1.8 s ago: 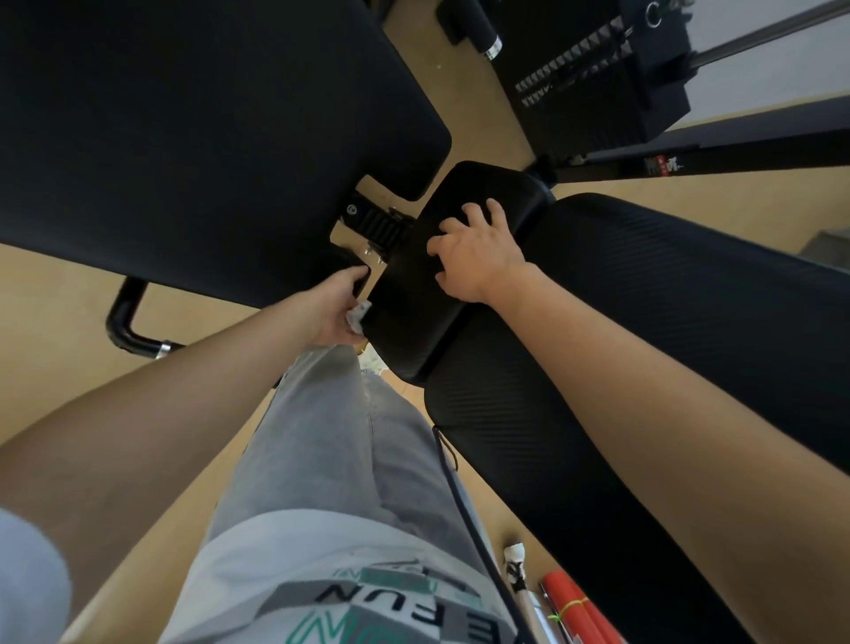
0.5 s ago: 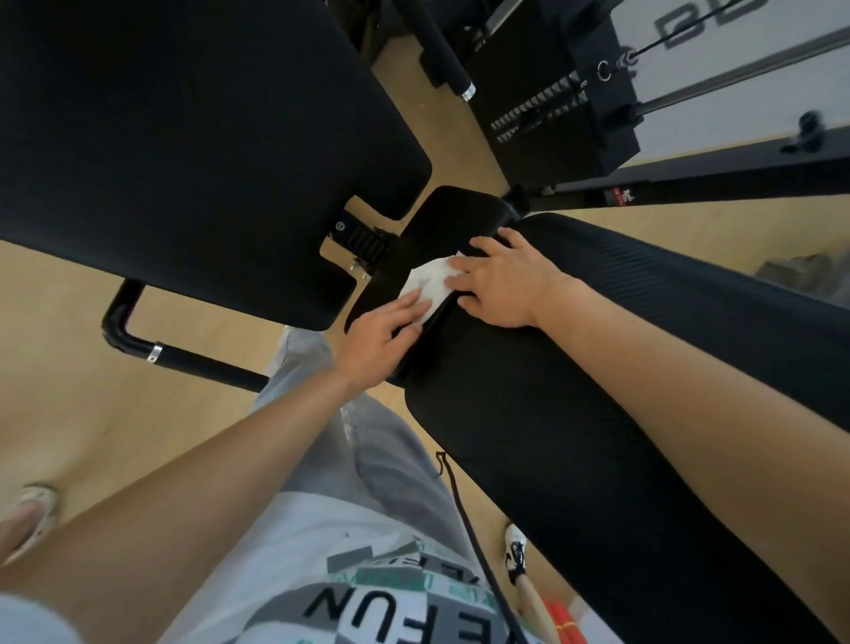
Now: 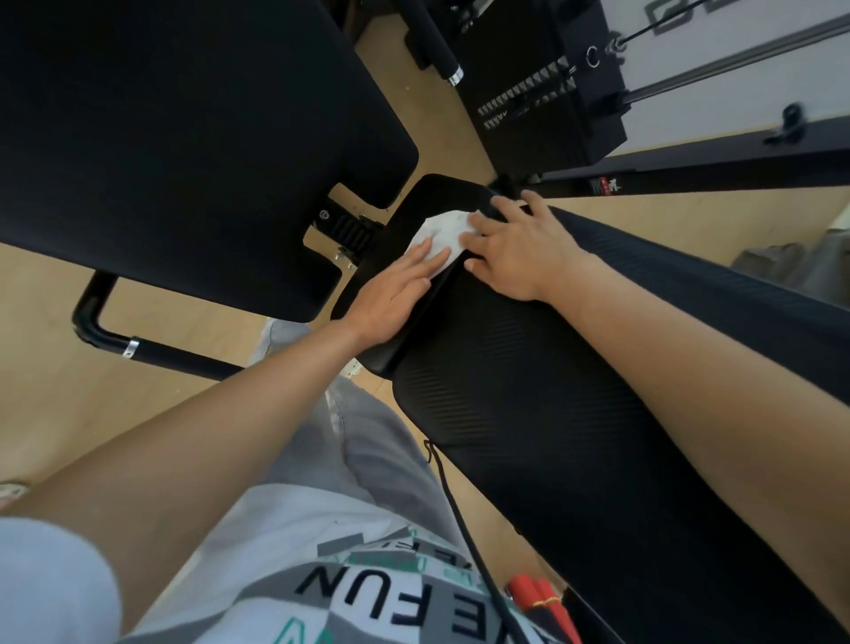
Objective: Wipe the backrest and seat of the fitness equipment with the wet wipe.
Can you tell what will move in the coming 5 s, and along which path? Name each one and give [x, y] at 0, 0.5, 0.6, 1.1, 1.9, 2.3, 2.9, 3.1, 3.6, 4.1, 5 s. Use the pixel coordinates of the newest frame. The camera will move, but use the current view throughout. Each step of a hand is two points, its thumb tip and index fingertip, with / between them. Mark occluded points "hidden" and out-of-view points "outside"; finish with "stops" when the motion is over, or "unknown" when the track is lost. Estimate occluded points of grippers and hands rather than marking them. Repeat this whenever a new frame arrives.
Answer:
white wet wipe: [444, 235] [380, 326] [389, 318] [448, 202] [448, 201] [432, 202] [430, 213] [450, 190] [426, 247] [403, 236] [384, 263]
left hand: [423, 279]/[442, 252] [368, 349]/[375, 344] [378, 334]/[378, 321] [447, 219]/[453, 205] [457, 214]/[457, 184] [442, 214]/[441, 181] [437, 230]/[440, 195] [464, 198]/[463, 168] [433, 273]/[430, 233] [412, 261]/[405, 223] [395, 256]/[399, 255]
right hand: [465, 261]/[464, 237] [405, 353]/[394, 326] [411, 340]/[404, 315] [459, 242]/[469, 209] [464, 219]/[475, 182] [467, 218]/[469, 171] [463, 220]/[459, 177] [462, 219]/[460, 176] [460, 219]/[457, 178] [459, 218]/[465, 174] [384, 279]/[368, 267]

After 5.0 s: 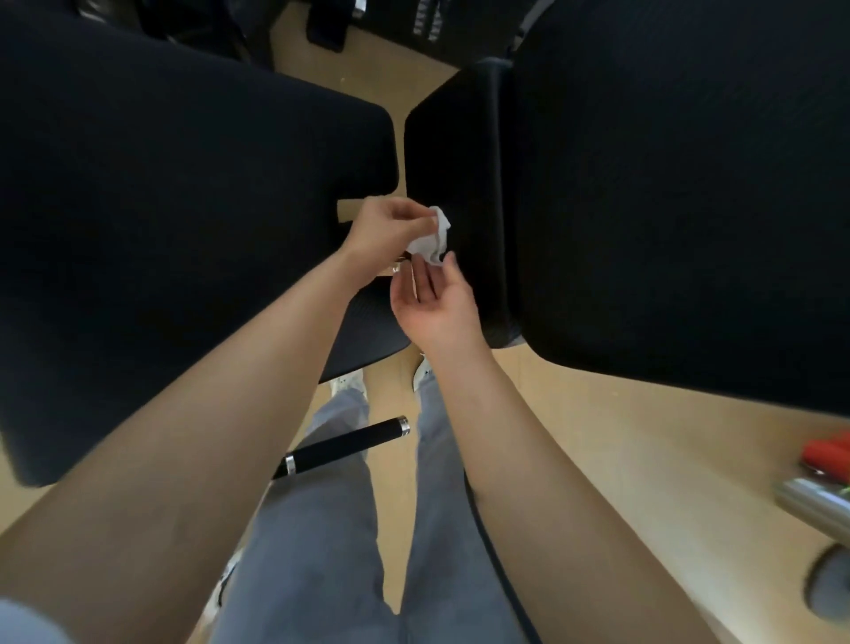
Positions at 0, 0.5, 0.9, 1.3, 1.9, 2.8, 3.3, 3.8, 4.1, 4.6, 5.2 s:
white wet wipe: [430, 235] [451, 257] [461, 281] [505, 315] [450, 334] [491, 333] [698, 367] [742, 380] outside outside outside
left hand: [434, 220]/[437, 216] [451, 251]/[448, 247] [458, 282]/[451, 281] [499, 319]/[497, 310] [429, 332]/[432, 325] [477, 332]/[476, 318] [664, 369]/[679, 329] [742, 381]/[738, 349] outside outside outside
right hand: [440, 249]/[419, 251] [452, 277]/[438, 271] [453, 302]/[443, 294] [494, 331]/[485, 324] [443, 347]/[444, 343] [486, 356]/[487, 347] [703, 396]/[706, 397] [729, 408]/[721, 428] outside outside outside

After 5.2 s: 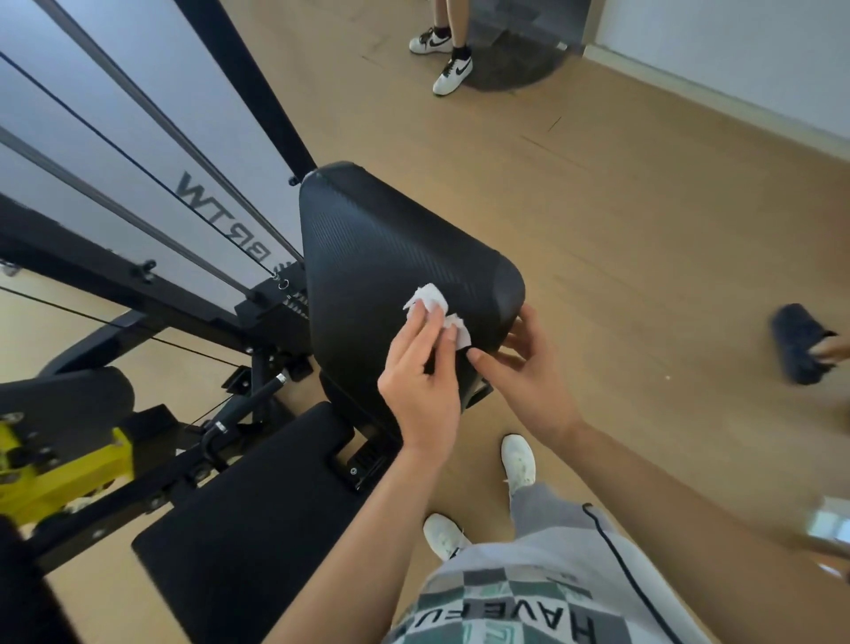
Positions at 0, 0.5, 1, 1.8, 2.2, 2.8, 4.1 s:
white wet wipe: [436, 312] [367, 288] [398, 336] [430, 339] [435, 324] [446, 348] [361, 264]
left hand: [446, 331]/[433, 307] [395, 315]/[373, 281] [415, 364]/[394, 327] [431, 353]/[430, 325] [435, 337]/[429, 322] [451, 358]/[445, 353] [380, 286]/[358, 252]
right hand: [471, 352]/[492, 308] [467, 343]/[483, 304] [484, 339]/[489, 305] stops

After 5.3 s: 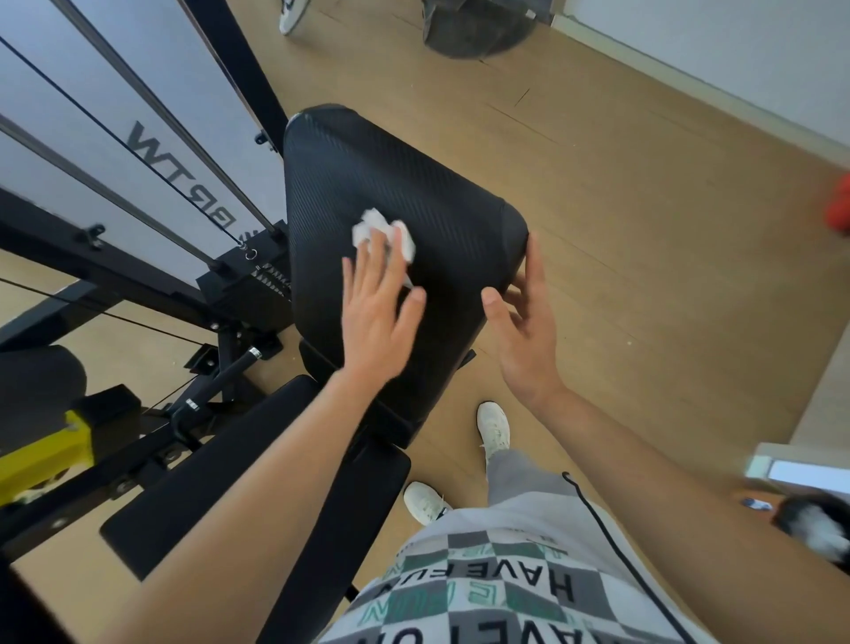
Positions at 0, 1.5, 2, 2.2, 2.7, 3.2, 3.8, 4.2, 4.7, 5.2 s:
white wet wipe: [382, 240] [400, 306] [309, 216] [382, 269] [373, 343] [302, 278] [381, 365] [325, 288] [382, 361] [343, 300]
left hand: [414, 281]/[391, 230] [420, 347]/[402, 298] [348, 238]/[311, 204] [413, 311]/[391, 266] [403, 366]/[368, 327] [342, 298]/[304, 266] [405, 385]/[381, 350] [356, 309]/[329, 278] [406, 383]/[384, 347] [370, 328]/[348, 296]
right hand: [489, 285]/[535, 237] [480, 291]/[532, 245] [480, 292]/[532, 244] [482, 291]/[535, 243] [444, 343]/[473, 310] stops

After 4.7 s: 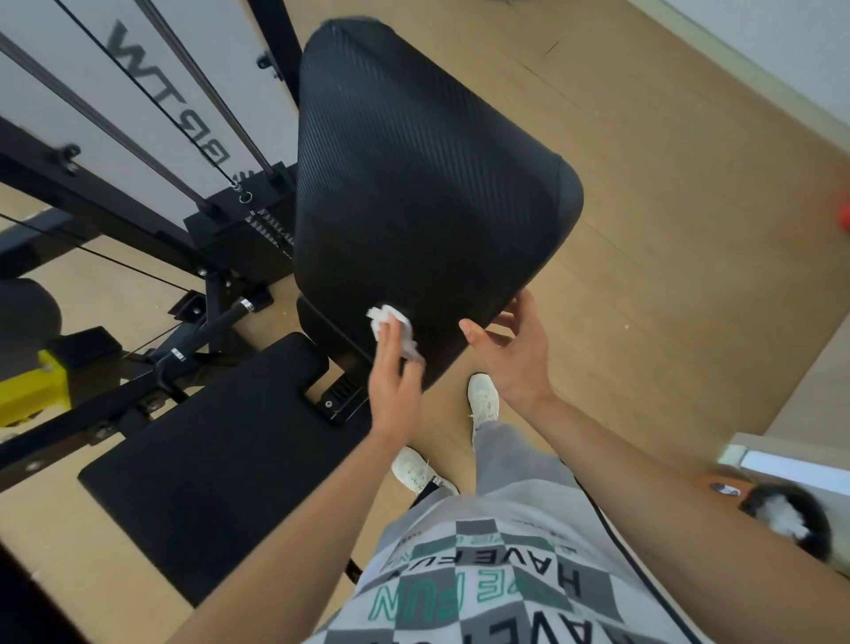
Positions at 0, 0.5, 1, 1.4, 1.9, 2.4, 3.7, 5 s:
white wet wipe: [392, 328] [355, 257] [386, 353] [393, 366] [330, 315] [400, 378] [449, 269] [418, 199]
left hand: [416, 354]/[395, 312] [383, 291]/[360, 253] [419, 373]/[392, 336] [422, 385]/[399, 357] [367, 340]/[335, 313] [429, 403]/[420, 370] [479, 326]/[472, 256] [460, 267]/[436, 183]
right hand: [462, 318]/[497, 283] [462, 316]/[498, 282] [462, 318]/[495, 286] [462, 319]/[495, 288] [462, 316]/[495, 283] [463, 317]/[496, 285] [542, 262]/[529, 246] [512, 202]/[534, 156]

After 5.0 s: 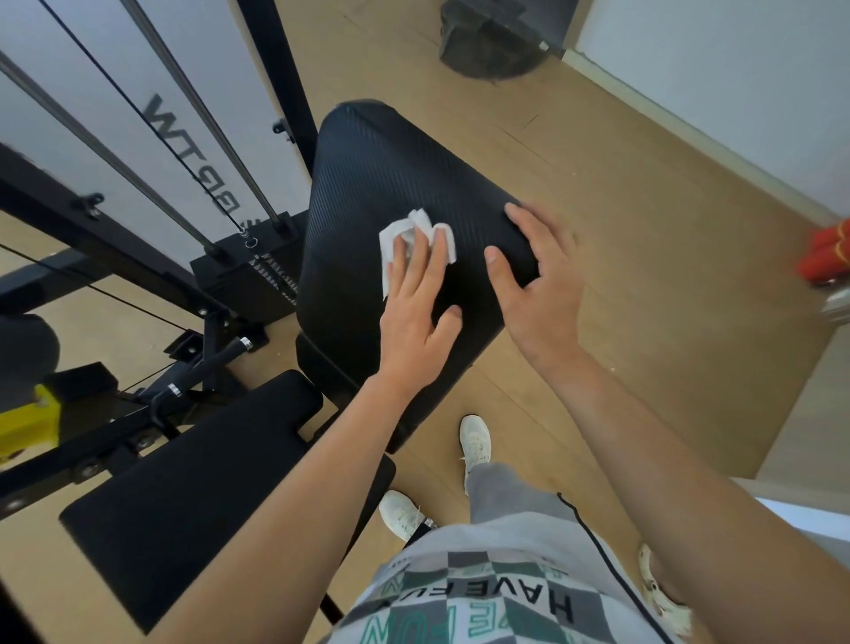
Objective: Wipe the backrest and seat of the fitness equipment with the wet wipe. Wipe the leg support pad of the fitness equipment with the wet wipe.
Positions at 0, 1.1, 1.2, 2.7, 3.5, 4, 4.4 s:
white wet wipe: [416, 244] [337, 256] [350, 197] [389, 401] [308, 479] [305, 493] [327, 487]
left hand: [452, 303]/[431, 231] [385, 292]/[344, 239] [403, 249]/[364, 184] [410, 421]/[393, 386] [270, 497]/[277, 486] [253, 537]/[250, 519] [326, 512]/[322, 503]
right hand: [496, 248]/[513, 211] [461, 219]/[469, 178] [461, 219]/[469, 178] [379, 343]/[354, 315] [321, 455]/[321, 459] [303, 461]/[323, 480] [312, 454]/[327, 472]

